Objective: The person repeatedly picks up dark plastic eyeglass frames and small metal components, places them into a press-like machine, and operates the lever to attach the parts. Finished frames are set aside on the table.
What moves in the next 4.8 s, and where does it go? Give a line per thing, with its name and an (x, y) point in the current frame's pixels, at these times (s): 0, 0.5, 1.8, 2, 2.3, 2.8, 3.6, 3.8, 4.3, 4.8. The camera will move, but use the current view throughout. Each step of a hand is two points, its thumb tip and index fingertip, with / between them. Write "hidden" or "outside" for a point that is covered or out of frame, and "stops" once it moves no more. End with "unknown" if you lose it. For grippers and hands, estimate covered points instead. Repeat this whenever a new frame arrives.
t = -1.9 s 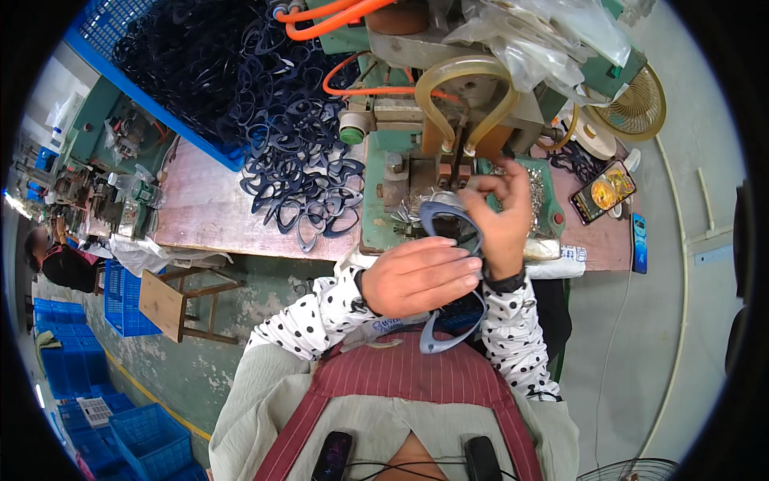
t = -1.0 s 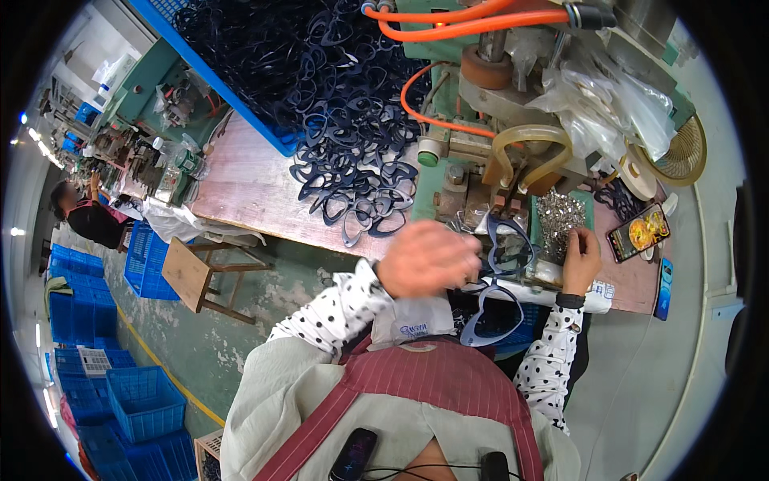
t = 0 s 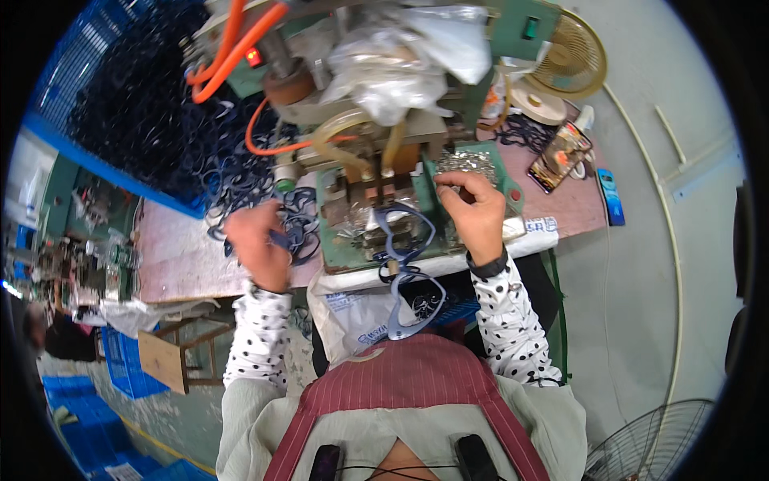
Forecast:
dark blue eyeglass frame: (276, 238) (403, 294) (400, 271) (400, 271) (400, 271) (400, 271) hidden hidden hidden hidden
dark blue eyeglass frame: hidden hidden hidden hidden hidden (194, 207) (412, 267) (407, 265) stops
left hand: (279, 226)/(278, 211) (401, 302)/(422, 290) (255, 242)/(267, 237) (226, 242)/(251, 232) (224, 223)/(243, 224) (202, 201)/(211, 192) (416, 283)/(428, 256) (414, 282)/(424, 256) (373, 276)/(380, 263) (258, 246)/(259, 261)
right hand: (440, 189)/(438, 178) (382, 202)/(401, 170) (473, 191)/(476, 187) (468, 189)/(469, 186) (470, 190)/(472, 183) (416, 208)/(412, 196) (475, 176)/(486, 155) (488, 198)/(494, 184) (479, 185)/(484, 184) (476, 188)/(480, 187)

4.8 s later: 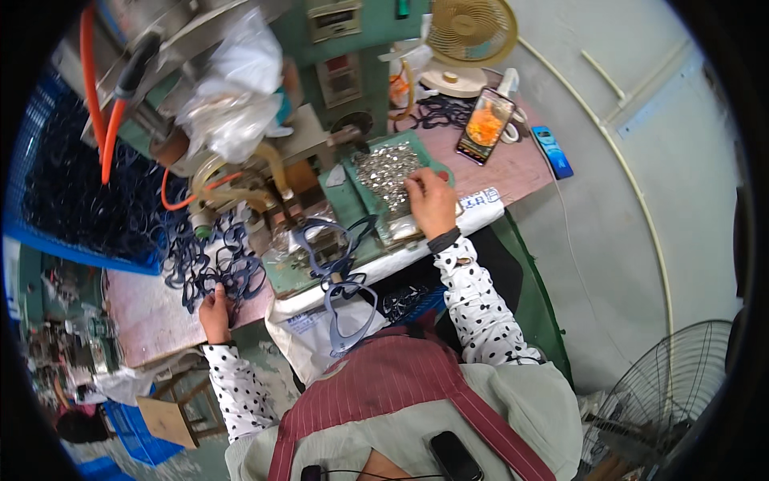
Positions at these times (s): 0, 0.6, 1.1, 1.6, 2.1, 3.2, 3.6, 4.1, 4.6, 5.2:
dark blue eyeglass frame: hidden hidden hidden (160, 243) (325, 286) (337, 281) (337, 281) (337, 281) (337, 281) hidden
dark blue eyeglass frame: hidden hidden hidden hidden hidden hidden hidden hidden (226, 257) (361, 271)
left hand: (218, 284)/(223, 298) (211, 251)/(208, 249) (246, 267)/(234, 260) (170, 258)/(153, 242) (326, 288)/(333, 268) (304, 289)/(286, 267) (222, 264)/(217, 260) (232, 247)/(234, 254) (225, 254)/(221, 242) (355, 291)/(354, 263)
right hand: (409, 180)/(413, 179) (362, 196)/(356, 188) (302, 218)/(318, 178) (394, 212)/(399, 180) (403, 183)/(405, 178) (416, 177)/(420, 173) (411, 176)/(413, 172) (361, 191)/(355, 181) (315, 220)/(327, 183) (413, 176)/(419, 159)

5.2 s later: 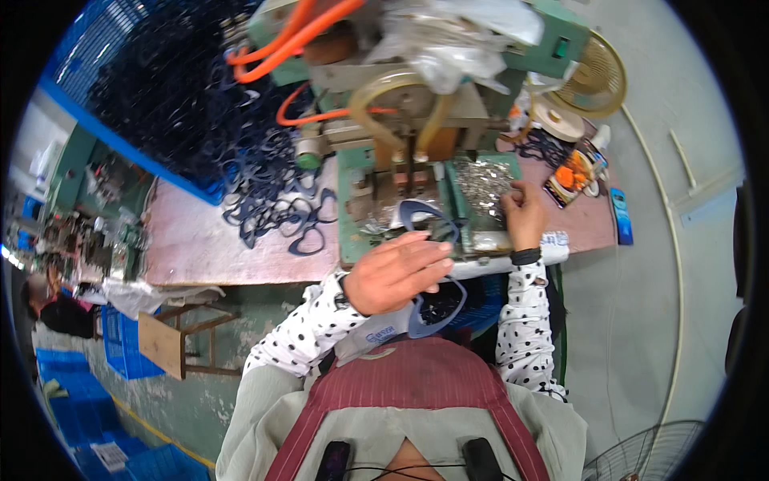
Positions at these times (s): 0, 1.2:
dark blue eyeglass frame: (433, 267) (397, 271)
left hand: (430, 283)/(446, 257) (282, 291)/(286, 279)
right hand: (499, 194)/(508, 180) (487, 196)/(488, 193)

